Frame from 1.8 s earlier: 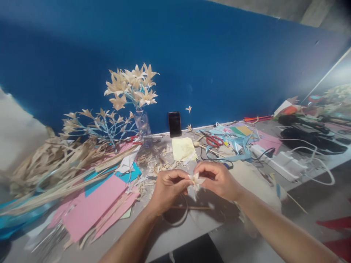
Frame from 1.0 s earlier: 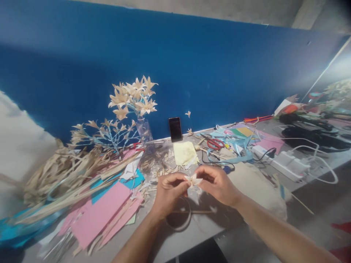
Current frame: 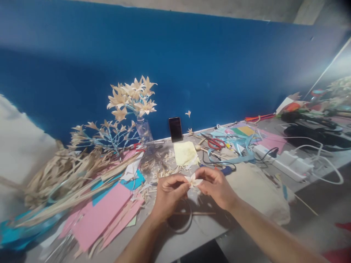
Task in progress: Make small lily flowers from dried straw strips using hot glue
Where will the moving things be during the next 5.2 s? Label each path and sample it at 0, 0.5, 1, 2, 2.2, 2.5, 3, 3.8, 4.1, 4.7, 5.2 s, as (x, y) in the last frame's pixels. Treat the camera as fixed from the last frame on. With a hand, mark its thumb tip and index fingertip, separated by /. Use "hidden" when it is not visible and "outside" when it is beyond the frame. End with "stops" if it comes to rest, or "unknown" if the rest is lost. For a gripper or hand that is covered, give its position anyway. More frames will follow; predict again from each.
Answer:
small straw lily flower: (193, 181) (191, 178) (192, 178) (195, 176) (196, 175) (197, 171) (200, 172) (196, 182) stops
left hand: (191, 183)/(191, 186) (190, 179)/(190, 184) (189, 179)/(191, 181) (187, 180)/(194, 179) (187, 182)/(195, 177) (188, 184)/(196, 177) (191, 188)/(202, 180) (192, 185)/(194, 182) (193, 183)/(192, 185) (197, 187)/(194, 189) (195, 185)/(193, 185)
right hand: (194, 183)/(194, 182) (195, 174)/(194, 180) (198, 174)/(195, 180) (201, 175)/(201, 179) (193, 181)/(196, 182) (196, 176)/(198, 180) (201, 179)/(202, 184) (195, 184)/(195, 187) (194, 186)/(197, 188) (202, 178)/(204, 184) (200, 174)/(204, 183)

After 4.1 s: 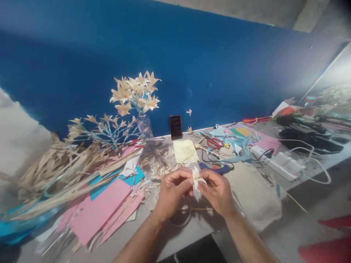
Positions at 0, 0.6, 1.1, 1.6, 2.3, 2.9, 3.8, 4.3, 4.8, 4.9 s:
small straw lily flower: (197, 178) (201, 180) (199, 180) (197, 179) (204, 197) (205, 201) (196, 178) (182, 166) (169, 166) (170, 167)
left hand: (195, 179)/(194, 181) (199, 183)/(196, 185) (197, 181)/(195, 181) (197, 179)/(194, 180) (203, 195)/(198, 192) (206, 200)/(203, 198) (197, 181)/(193, 182) (183, 165)/(180, 167) (168, 166)/(166, 168) (168, 167)/(166, 168)
right hand: (196, 182)/(198, 184) (205, 175)/(205, 180) (203, 170)/(206, 179) (203, 175)/(199, 180) (207, 188)/(209, 193) (206, 190)/(208, 198) (196, 189)/(199, 185) (182, 173)/(186, 171) (172, 169)/(175, 167) (174, 168)/(177, 167)

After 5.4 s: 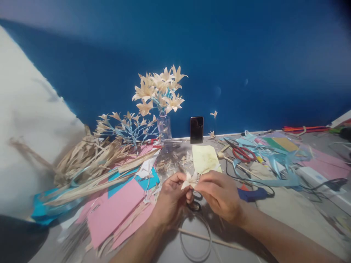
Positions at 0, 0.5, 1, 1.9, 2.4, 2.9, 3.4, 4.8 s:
small straw lily flower: (190, 181) (190, 182) (191, 183) (183, 180) (188, 179) (194, 183) (189, 182) (189, 182)
left hand: (193, 183)/(188, 183) (192, 184)/(188, 185) (195, 188)/(193, 187) (187, 179)/(183, 181) (189, 182)/(186, 184) (194, 184)/(191, 187) stops
right hand: (201, 188)/(195, 191) (199, 188)/(196, 187) (201, 190)/(196, 190) (203, 160)/(199, 163) (190, 183)/(189, 181) (192, 188)/(194, 185) (193, 188)/(193, 186) (192, 190)/(195, 189)

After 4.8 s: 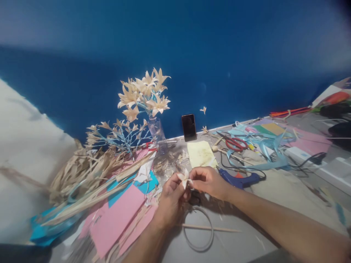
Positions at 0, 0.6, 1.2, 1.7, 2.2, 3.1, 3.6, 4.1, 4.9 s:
left hand: (188, 180)/(186, 185) (189, 180)/(186, 184) (192, 184)/(188, 184) (192, 184)/(189, 186) (189, 183)/(189, 187) (187, 183)/(188, 186) (180, 182)/(185, 183) (182, 181)/(186, 189) (185, 181)/(187, 190)
right hand: (189, 186)/(191, 185) (189, 182)/(191, 181) (190, 181)/(192, 181) (190, 185)/(192, 182) (191, 182)/(192, 182) (192, 182)/(192, 181) (192, 179)/(191, 179) (191, 182)/(197, 187) (194, 179)/(195, 181)

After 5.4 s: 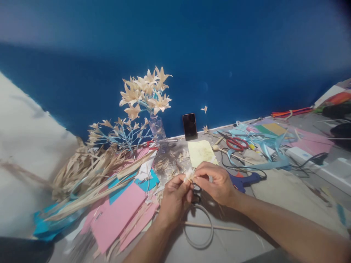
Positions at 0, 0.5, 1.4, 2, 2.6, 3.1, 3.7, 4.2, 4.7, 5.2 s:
small straw lily flower: (190, 176) (190, 179) (188, 179) (190, 179) (184, 175) (192, 179) (204, 195) (204, 198) (203, 198) (200, 195)
left hand: (191, 179)/(191, 186) (193, 185)/(192, 190) (187, 179)/(188, 184) (187, 181)/(192, 187) (186, 176)/(183, 180) (188, 181)/(190, 186) (201, 195)/(202, 201) (204, 200)/(203, 203) (204, 195)/(201, 197) (201, 190)/(199, 192)
right hand: (195, 177)/(195, 183) (198, 183)/(195, 184) (196, 174)/(195, 177) (193, 184)/(195, 184) (196, 162)/(197, 172) (194, 168)/(194, 177) (202, 187)/(204, 189) (202, 188)/(203, 190) stops

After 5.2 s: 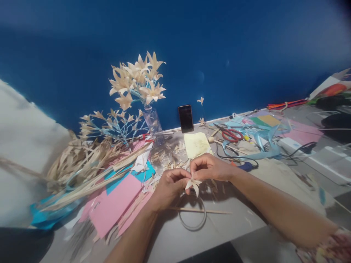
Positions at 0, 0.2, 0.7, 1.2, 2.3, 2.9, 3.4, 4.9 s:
small straw lily flower: (194, 183) (191, 180) (183, 171) (185, 170) (188, 173) (192, 184) (191, 181) (190, 184)
blue hot glue gun: (243, 167) (243, 167) (243, 167) (243, 167) (243, 167) (243, 167) (235, 172) (231, 192)
left hand: (194, 178)/(193, 181) (193, 178)/(190, 181) (184, 170)/(180, 172) (184, 168)/(181, 172) (187, 175)/(185, 176) (193, 179)/(191, 183) (191, 177)/(189, 180) (195, 180)/(192, 184)
right hand: (194, 179)/(196, 180) (192, 175)/(193, 177) (190, 169)/(190, 169) (191, 176)/(187, 170) (190, 160)/(191, 167) (190, 175)/(192, 178) (230, 158)/(227, 161) (236, 193)/(224, 194)

